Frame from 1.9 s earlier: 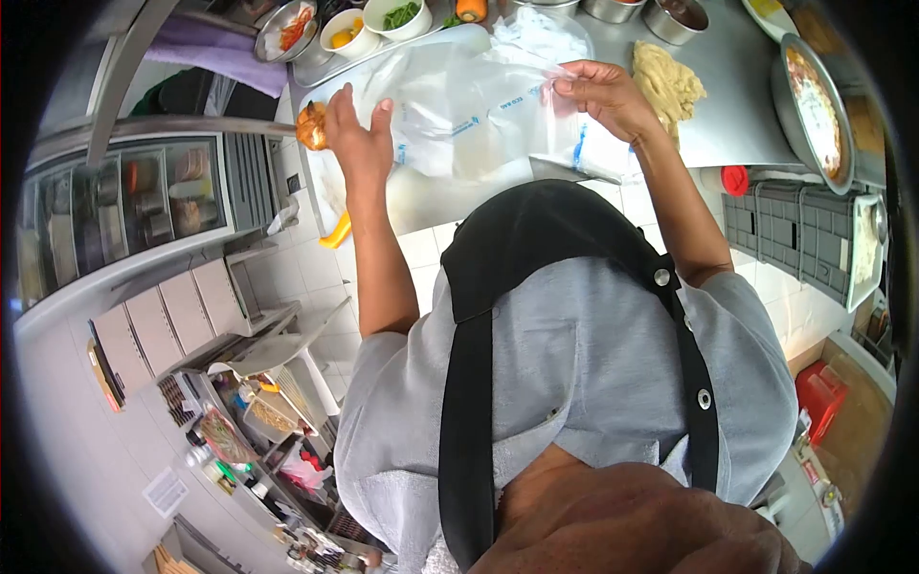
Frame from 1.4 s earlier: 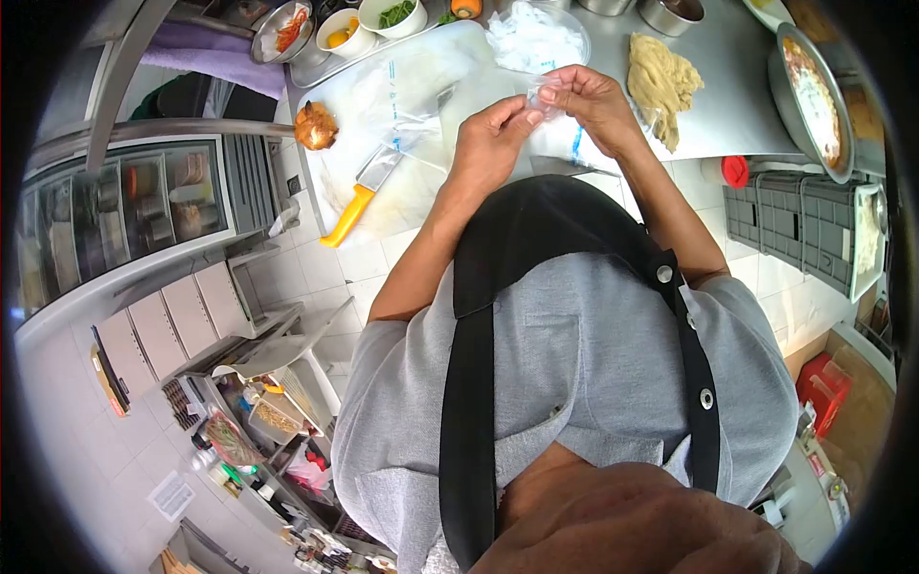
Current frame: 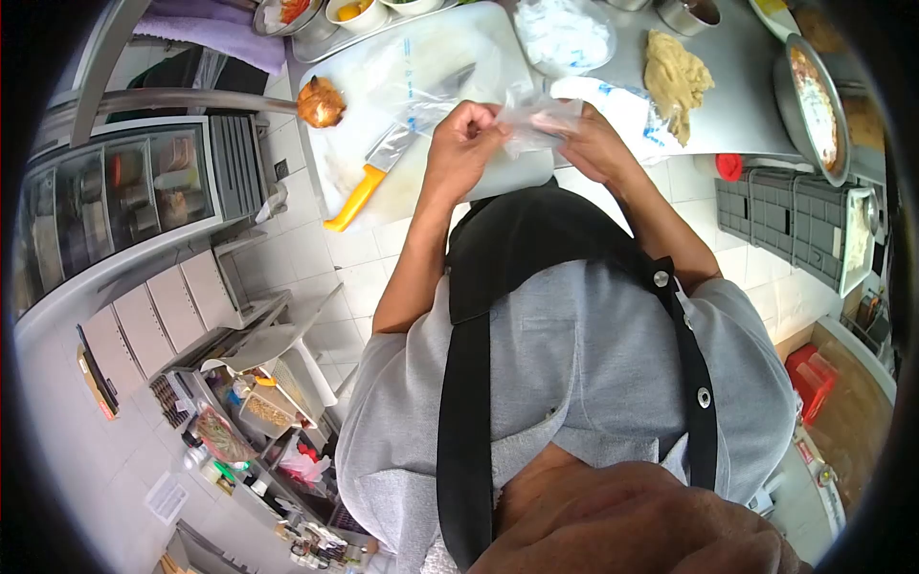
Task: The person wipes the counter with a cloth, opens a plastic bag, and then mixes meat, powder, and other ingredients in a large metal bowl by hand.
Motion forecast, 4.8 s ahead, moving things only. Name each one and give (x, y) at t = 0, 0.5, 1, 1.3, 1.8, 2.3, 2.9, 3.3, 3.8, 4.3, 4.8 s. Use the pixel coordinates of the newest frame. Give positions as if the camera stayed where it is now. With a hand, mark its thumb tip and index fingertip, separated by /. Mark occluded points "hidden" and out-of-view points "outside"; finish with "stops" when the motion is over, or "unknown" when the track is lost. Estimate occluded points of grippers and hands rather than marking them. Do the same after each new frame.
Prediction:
clear plastic bag with blue print: (531, 122) (612, 118) (494, 17) (556, 7) (540, 41) hidden hidden hidden hidden hidden hidden
clear plastic bag with blue print: (414, 83) (414, 83) (414, 83) (414, 83) (414, 83) (403, 69) (461, 49) (467, 84) (483, 68) (541, 101) (539, 99)
left hand: (504, 130)/(499, 117) (597, 133)/(598, 119) (482, 28)/(458, 13) (533, 11)/outside (529, 22)/(516, 14) (434, 91)/(414, 81) (418, 72)/(421, 67) (420, 64)/(418, 60) (452, 62)/(443, 59) (547, 93)/(529, 88) (528, 94)/(539, 79)
right hand: (539, 123)/(530, 115) (639, 91)/(617, 83) (544, 60)/outside (551, 65)/(554, 30) (544, 67)/(543, 22) (528, 45)/(537, 1) (546, 118)/(537, 68) (515, 121)/(512, 113) (554, 65)/(541, 45) (544, 71)/(547, 80) (574, 104)/(577, 104)

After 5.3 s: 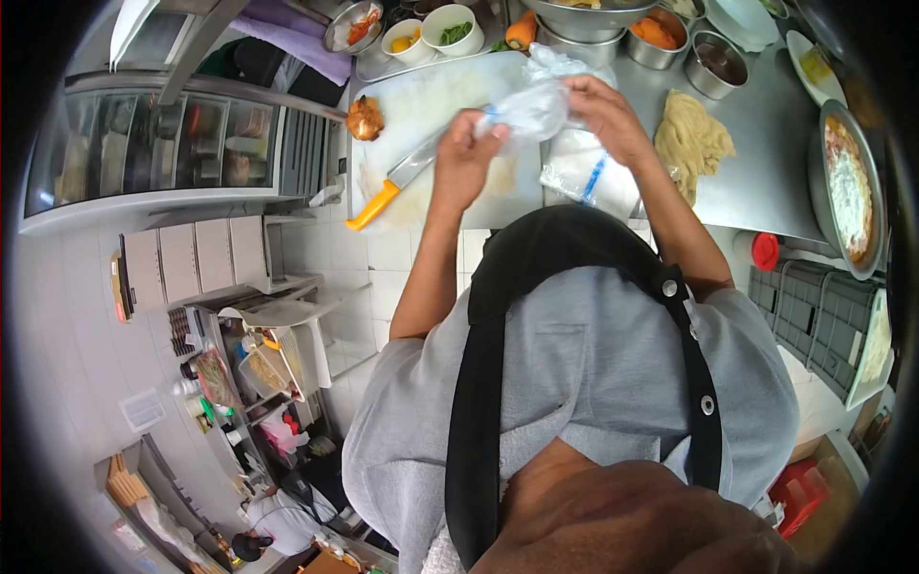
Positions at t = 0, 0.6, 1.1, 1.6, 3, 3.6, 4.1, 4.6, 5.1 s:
clear plastic bag with blue print: (528, 112) (568, 82) (558, 84) hidden hidden hidden hidden hidden hidden
clear plastic bag with blue print: hidden hidden hidden hidden hidden hidden hidden (504, 155) (452, 136)
pack of plastic bags: (595, 175) (595, 175) (595, 175) (595, 175) (594, 169) (578, 176) (573, 178) (596, 172) (558, 185)
left hand: (504, 133)/(498, 114) (545, 69)/(555, 55) (544, 77)/(541, 76) (532, 105)/(537, 98) (561, 147)/(568, 145) (551, 185)/(554, 179) (546, 182)/(552, 178) (451, 144)/(454, 142) (408, 155)/(406, 153)
right hand: (571, 99)/(559, 84) (565, 112)/(569, 71) (556, 78)/(563, 82) (624, 189)/(628, 180) (620, 189)/(624, 183) (631, 189)/(636, 178) (617, 182)/(620, 173) (557, 185)/(556, 155) (499, 132)/(495, 130)

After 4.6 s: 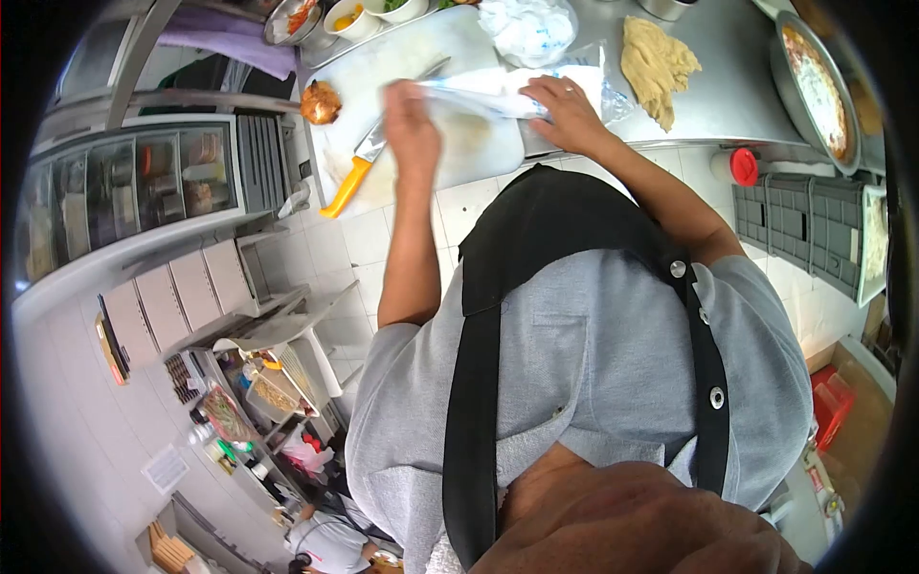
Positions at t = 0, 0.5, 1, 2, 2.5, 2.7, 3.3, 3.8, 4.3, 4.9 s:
clear plastic bag with blue print: (477, 95) (416, 91) (454, 103) (480, 98) (493, 95) (506, 101) (490, 6) (522, 18) hidden hidden
clear plastic bag with blue print: hidden hidden hidden (380, 137) (380, 137) (380, 137) (380, 137) (380, 137) (380, 137) (430, 117)
pack of plastic bags: (577, 92) (554, 100) stops
left hand: (419, 94)/(422, 92) (373, 119)/(371, 118) (422, 112)/(395, 102) (468, 93)/(459, 92) (485, 113)/(471, 91) (472, 96)/(483, 78) (467, 25)/(458, 10) (513, 9)/(511, 1) (395, 53)/(398, 42) (418, 119)/(417, 115)
right hand: (534, 122)/(527, 92) (466, 75)/(459, 78) (468, 80)/(467, 78) (502, 76)/(495, 74) (528, 69)/(518, 73) (528, 79)/(519, 85) (513, 41)/(525, 5) (523, 25)/outside (502, 11)/(517, 3) (493, 100)/(487, 93)

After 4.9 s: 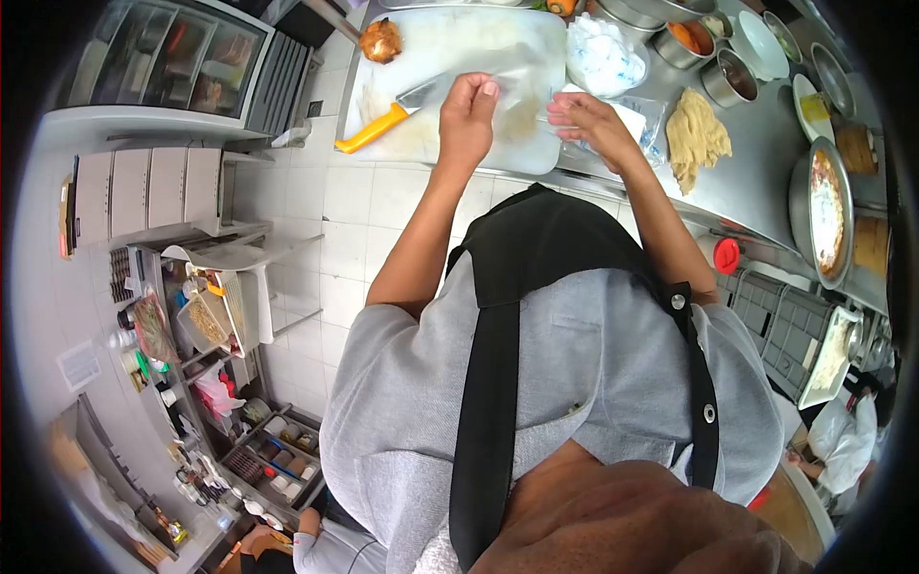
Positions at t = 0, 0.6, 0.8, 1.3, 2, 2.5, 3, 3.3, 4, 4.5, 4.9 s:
clear plastic bag with blue print: (514, 89) (473, 96) (474, 103) (550, 121) (590, 105) (567, 9) (609, 49) (602, 44) hidden hidden hidden
pack of plastic bags: (632, 129) (632, 129) (632, 129) (632, 129) (632, 129) (632, 129) (632, 129) (632, 129) (605, 124) (636, 139) (746, 144)
left hand: (491, 88)/(491, 85) (390, 87)/(399, 83) (398, 90)/(391, 83) (554, 116)/(542, 107) (545, 99)/(562, 94) (542, 20)/(533, 7) (595, 39)/(597, 31) (594, 24)/(593, 19) (587, 138)/(595, 122) (575, 129)/(580, 116) (691, 92)/(695, 77)
right hand: (563, 103)/(555, 96) (548, 100)/(539, 97) (546, 99)/(540, 95) (552, 100)/(546, 92) (634, 91)/(617, 81) (589, 55)/(620, 28) (597, 58)/(618, 31) (591, 40)/(604, 52) (614, 33)/(641, 40) (690, 101)/(699, 93) (688, 170)/(705, 155)

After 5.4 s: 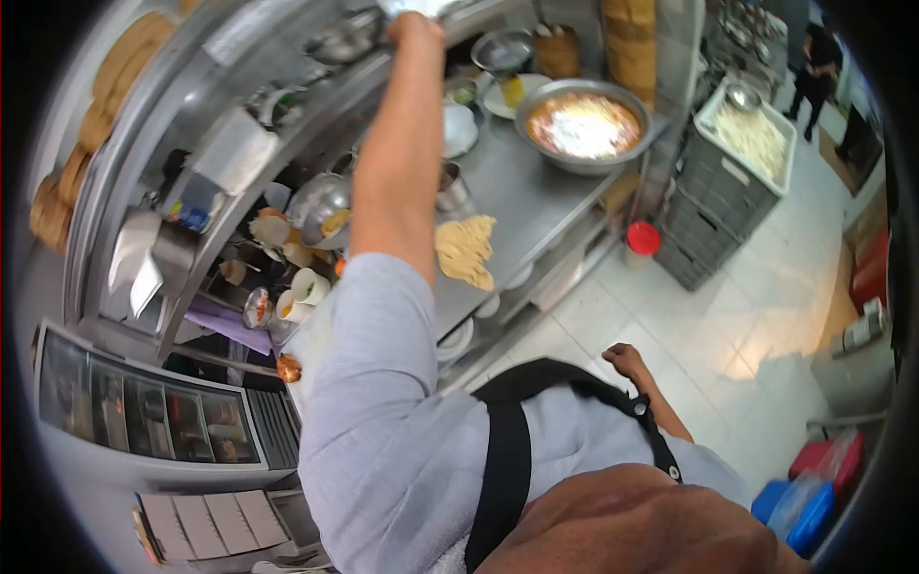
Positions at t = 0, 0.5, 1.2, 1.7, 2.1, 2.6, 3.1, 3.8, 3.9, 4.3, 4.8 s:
pack of plastic bags: (416, 7) hidden hidden hidden (404, 43) stops
yellow cloth: (465, 248) (465, 248) (433, 257) stops
raw meat and powder mixture: (583, 126) (583, 126) (583, 126) (583, 126) (583, 126) (587, 144) (599, 132) (585, 150) (584, 149) (593, 123) (587, 145)
left hand: (406, 8)/(404, 2) (400, 30)/(397, 24) (448, 262)/(446, 255) (522, 222)/(519, 215) (550, 131)/(539, 125) (558, 127)/(546, 117) (595, 102)/(594, 102) (567, 131)/(559, 127) (567, 120)/(559, 121) (573, 98)/(586, 98) (570, 116)/(570, 113)
right hand: (602, 354)/(607, 354) (606, 313)/(607, 316) (655, 146)/(647, 154) (640, 141)/(638, 128) (647, 153)/(647, 154) (598, 124)/(605, 118) (601, 106)/(592, 103) (582, 122)/(582, 126) (582, 122)/(585, 126) (599, 99)/(594, 96) (581, 96)/(579, 111)

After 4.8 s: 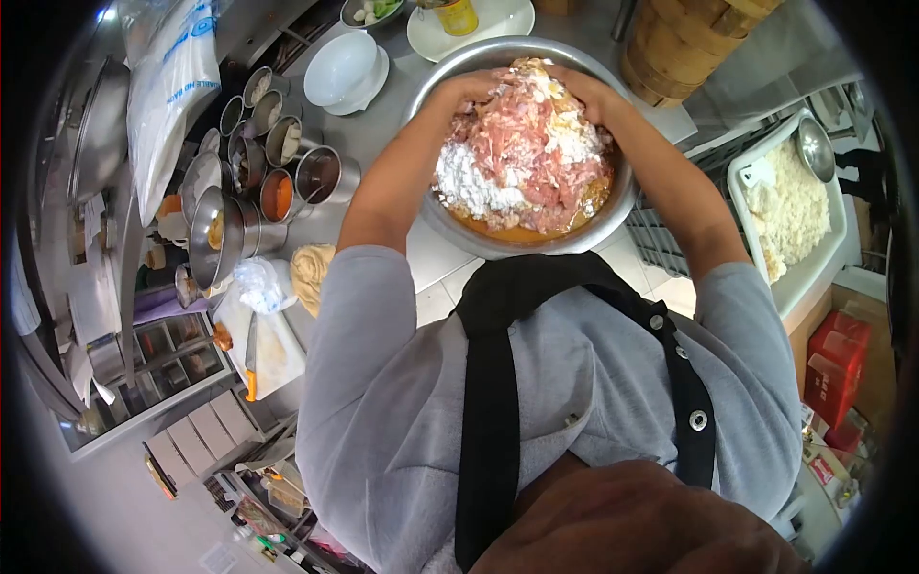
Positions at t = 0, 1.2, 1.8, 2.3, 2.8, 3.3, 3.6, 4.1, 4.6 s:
left hand: (511, 94)/(520, 79) (507, 124)/(512, 106) (479, 192)/(506, 170) (489, 147)/(495, 125) (488, 95)/(489, 69) (500, 94)/(506, 91) (487, 85)/(492, 68) (492, 138)/(505, 113) (497, 85)/(501, 80)
right hand: (540, 69)/(531, 88) (544, 139)/(556, 114) (557, 205)/(553, 178) (547, 165)/(543, 129) (559, 121)/(566, 100) (529, 92)/(523, 97) (548, 102)/(544, 76) (565, 138)/(548, 109) (535, 74)/(541, 86)

